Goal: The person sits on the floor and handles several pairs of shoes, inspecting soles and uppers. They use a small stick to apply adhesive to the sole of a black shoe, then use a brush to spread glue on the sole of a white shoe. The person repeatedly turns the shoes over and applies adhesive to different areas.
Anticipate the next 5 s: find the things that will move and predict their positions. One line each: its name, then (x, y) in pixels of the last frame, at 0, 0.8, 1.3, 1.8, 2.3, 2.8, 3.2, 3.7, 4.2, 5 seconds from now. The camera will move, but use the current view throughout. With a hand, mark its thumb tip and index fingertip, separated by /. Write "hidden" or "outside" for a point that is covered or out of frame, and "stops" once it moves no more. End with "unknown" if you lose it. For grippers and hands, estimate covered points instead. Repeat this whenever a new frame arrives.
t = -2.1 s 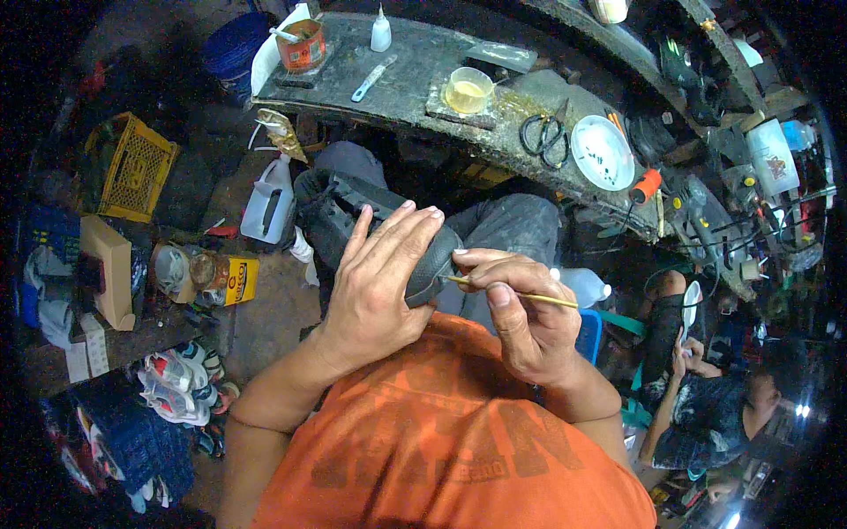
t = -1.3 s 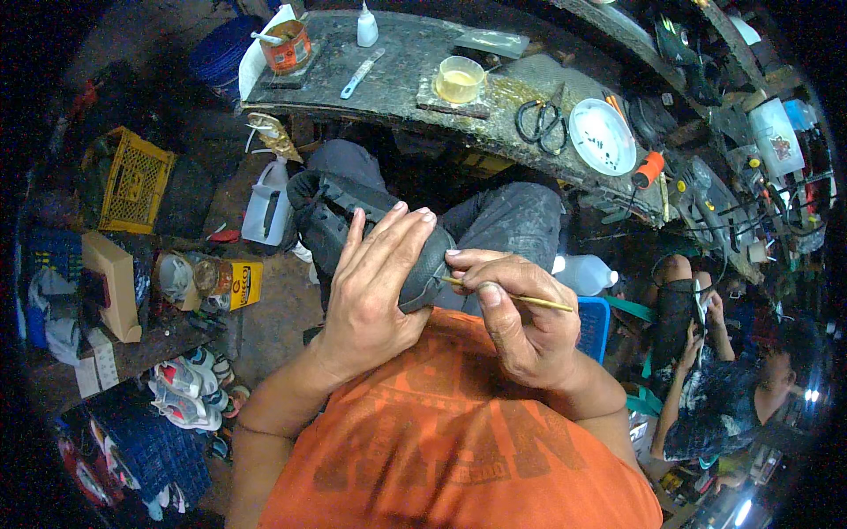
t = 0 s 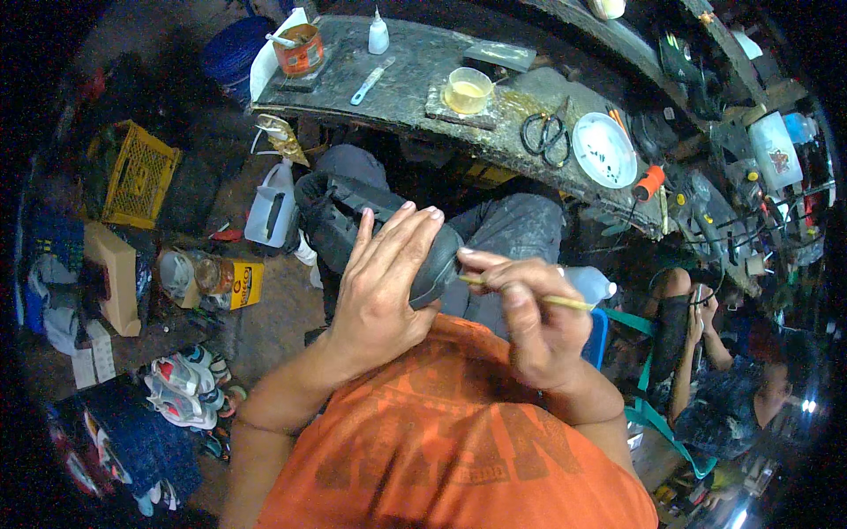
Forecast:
black sneaker: (371, 231) (366, 248) (366, 248) (366, 244) (365, 242) (364, 242) (364, 241) (361, 254) (363, 266) (359, 268)
thin wooden stick: (524, 292) (505, 288) (509, 307) (495, 317) (501, 317) (498, 318) (501, 321) (478, 312) (451, 357) (441, 276)
left hand: (426, 290)/(437, 214) (418, 301)/(416, 239) (419, 313)/(431, 250) (419, 317)/(429, 255) (412, 314)/(429, 251) (409, 313)/(428, 249) (409, 312)/(427, 248) (389, 331)/(390, 269) (386, 339)/(381, 287) (376, 352)/(359, 312)
right hand: (494, 291)/(482, 282) (484, 285)/(464, 279) (486, 305)/(470, 304) (462, 319)/(455, 309) (474, 314)/(461, 313) (472, 313)/(457, 311) (483, 315)/(467, 317) (469, 317)/(445, 305) (429, 360)/(415, 353) (418, 277)/(406, 280)

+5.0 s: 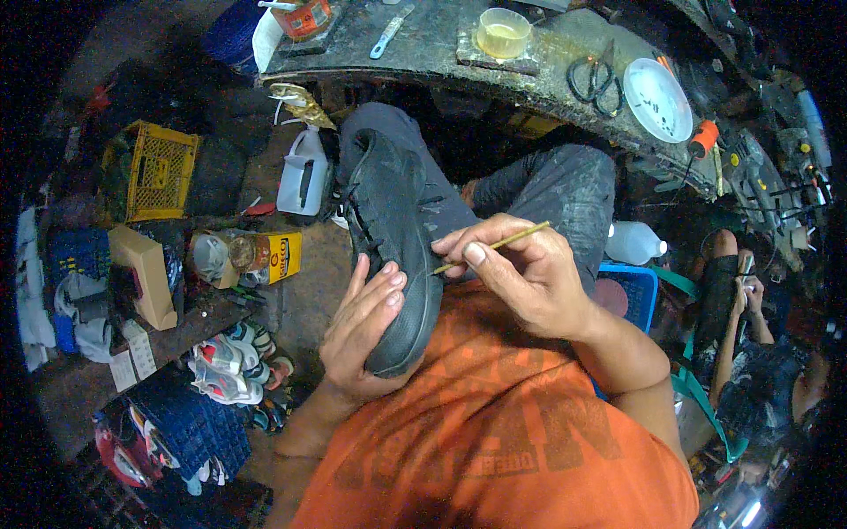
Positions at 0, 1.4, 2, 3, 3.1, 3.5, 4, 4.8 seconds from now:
black sneaker: (397, 241) (413, 189) (435, 209) (430, 183) (429, 186) (425, 187) (411, 187) (409, 231)
thin wooden stick: (492, 247) (553, 96) (548, 89) (551, 133) (543, 152) (530, 171) (514, 167) hidden
left hand: (421, 332)/(400, 293) (452, 111)/(400, 65) (485, 148)/(421, 75) (457, 80)/(399, 60) (452, 81)/(397, 66) (440, 78)/(395, 69) (347, 57)/(357, 81) (433, 309)/(409, 267)
right hand: (466, 250)/(452, 253) (549, 93)/(507, 78) (526, 83)/(502, 90) (529, 126)/(518, 117) (521, 144)/(511, 135) (509, 163)/(499, 156) (511, 178)/(486, 149) (467, 202)/(432, 198)

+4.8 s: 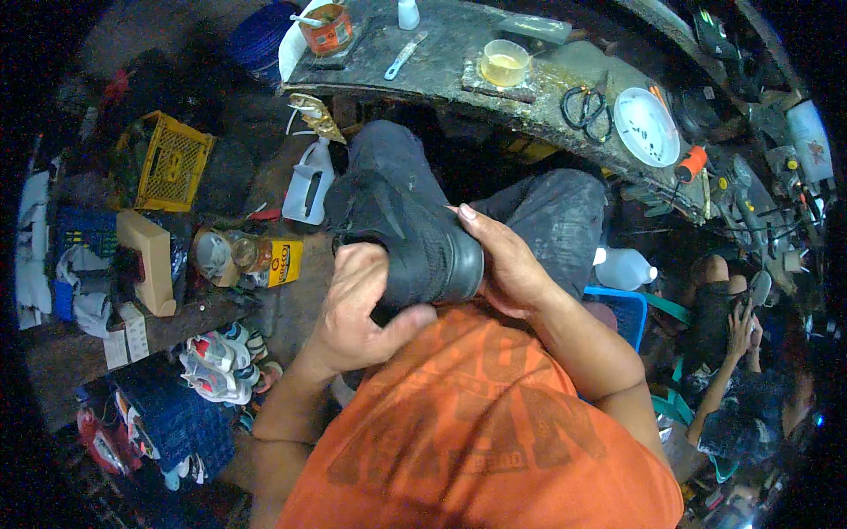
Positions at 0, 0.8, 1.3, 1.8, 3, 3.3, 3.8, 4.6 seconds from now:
black sneaker: (408, 242) (423, 235) (422, 227) (474, 145) (475, 9) stops
black sneaker with worn sole: (692, 119) (692, 119) (692, 119) (692, 119) (709, 118) (743, 170) (543, 147) (452, 190)
thin wooden stick: hidden hidden (475, 192) (570, 126) (764, 223) (777, 234) hidden hidden
left hand: (425, 303)/(406, 266) (415, 254)/(423, 226) (426, 261)/(434, 233) (474, 314)/(399, 198) (398, 69)/(398, 52) (425, 134)/(431, 118) (422, 121)/(463, 97) (384, 242)/(390, 124)
right hand: (461, 211)/(431, 208) (472, 233)/(447, 217) (478, 226)/(464, 194) (554, 217)/(550, 132) (720, 123)/(725, 128) (762, 214)/(762, 207) (612, 239)/(580, 219) (530, 241)/(506, 230)

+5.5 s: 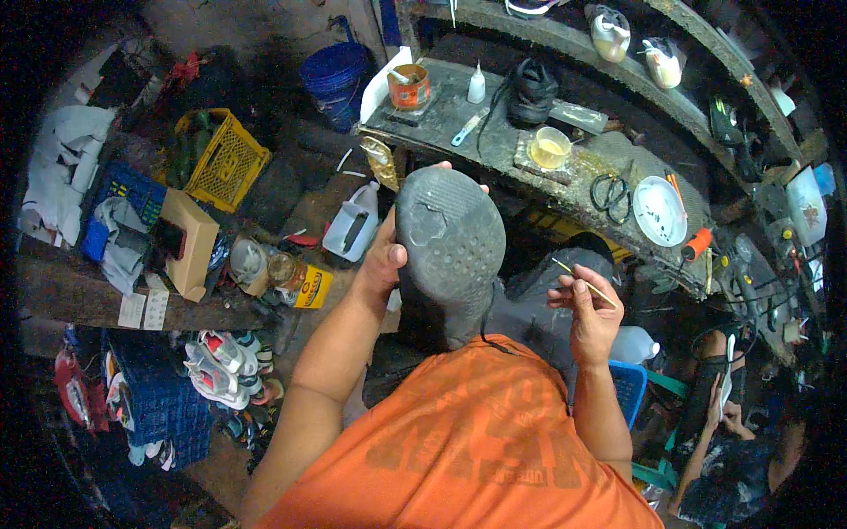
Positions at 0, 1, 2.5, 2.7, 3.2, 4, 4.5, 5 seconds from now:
black sneaker with worn sole: (451, 251) (451, 243) (491, 237) (455, 237) (442, 249) (428, 253) (441, 259) (456, 265)
thin wooden stick: (582, 282) (566, 284) (557, 288) (563, 291) (560, 287) (560, 291) stops
left hand: (405, 253)/(448, 164) (402, 237)/(441, 157) (449, 214)/(484, 156) (387, 177)/(454, 151) (370, 183)/(444, 163) (341, 203)/(403, 155) (376, 226)/(407, 145) (406, 256)/(425, 158)
right hand: (580, 281)/(574, 267) (555, 280)/(551, 266) (539, 285)/(541, 278) (545, 285)/(547, 280) (543, 283)/(545, 279) stops

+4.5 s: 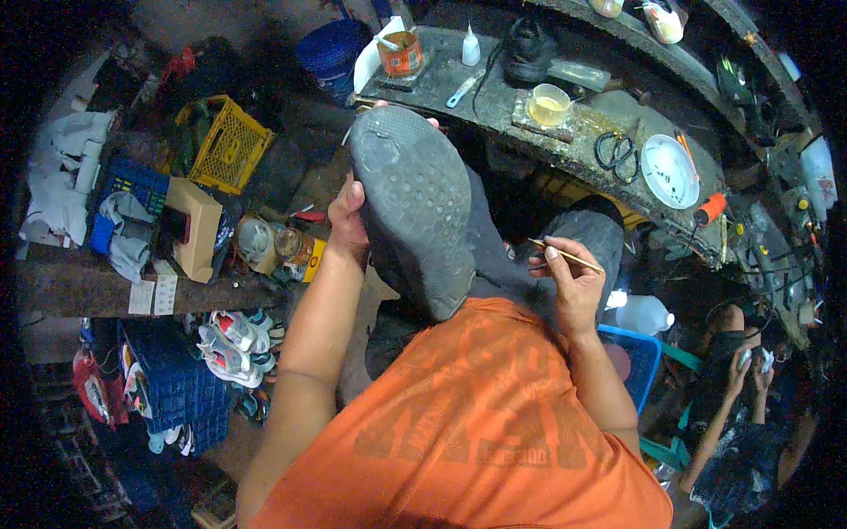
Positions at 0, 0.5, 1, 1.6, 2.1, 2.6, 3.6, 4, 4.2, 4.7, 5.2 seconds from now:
thin wooden stick: (566, 255) (561, 255) (561, 256) (560, 256) (559, 255) (556, 255) (552, 254) stops
left hand: (356, 184)/(392, 106) (387, 213)/(412, 117) (373, 224)/(406, 122) (383, 226)/(411, 124) (405, 216)/(412, 121) (386, 233)/(411, 128) (370, 240)/(395, 134) (363, 244)/(391, 138) (356, 244)/(386, 138) (353, 244)/(385, 136) (351, 233)/(384, 134)
right hand: (548, 248)/(544, 239) (545, 249)/(541, 240) (543, 251)/(539, 242) (543, 251)/(537, 242) (542, 250)/(537, 240) (539, 250)/(535, 241) (536, 249)/(531, 241) stops

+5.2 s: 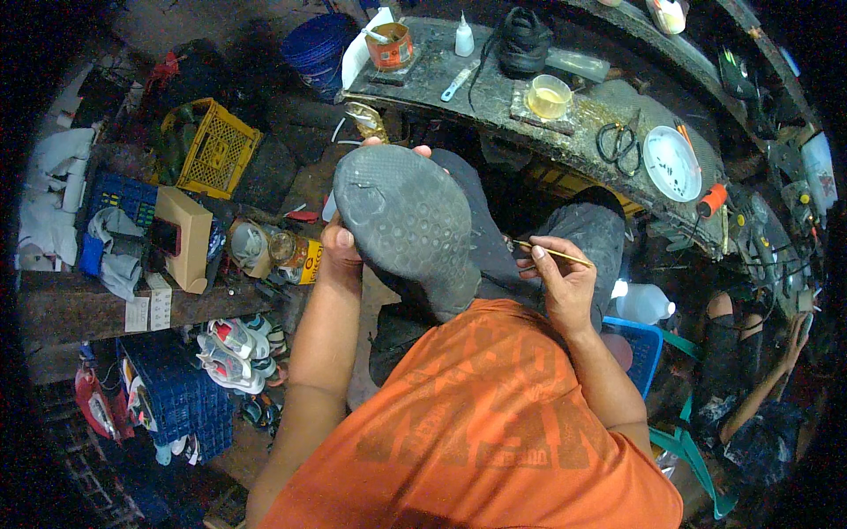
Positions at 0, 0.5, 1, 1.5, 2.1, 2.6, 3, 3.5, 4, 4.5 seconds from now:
black sneaker with worn sole: (408, 225) (407, 222) (415, 218) (427, 216) (465, 212) (499, 196) (514, 206) (522, 214) (519, 210) (488, 199)
thin wooden stick: (553, 253) (557, 251) (560, 249) (563, 249) (595, 238) (621, 201) (629, 200) (625, 209) (622, 220) (580, 173)
left hand: (349, 245)/(378, 135) (349, 228)/(378, 133) (367, 219)/(391, 129) (397, 210)/(405, 126) (475, 202)/(461, 113) (545, 211)/(505, 107) (544, 233)/(521, 127) (548, 249)/(533, 138) (542, 241)/(527, 134) (521, 151)/(492, 105)
right hand: (535, 250)/(531, 240) (543, 246)/(535, 236) (548, 244)/(539, 232) (550, 245)/(542, 232) (577, 232)/(573, 217) (611, 191)/(592, 171) (603, 188)/(591, 174) (597, 203)/(583, 186) (592, 208)/(584, 193) (553, 166)/(550, 153)

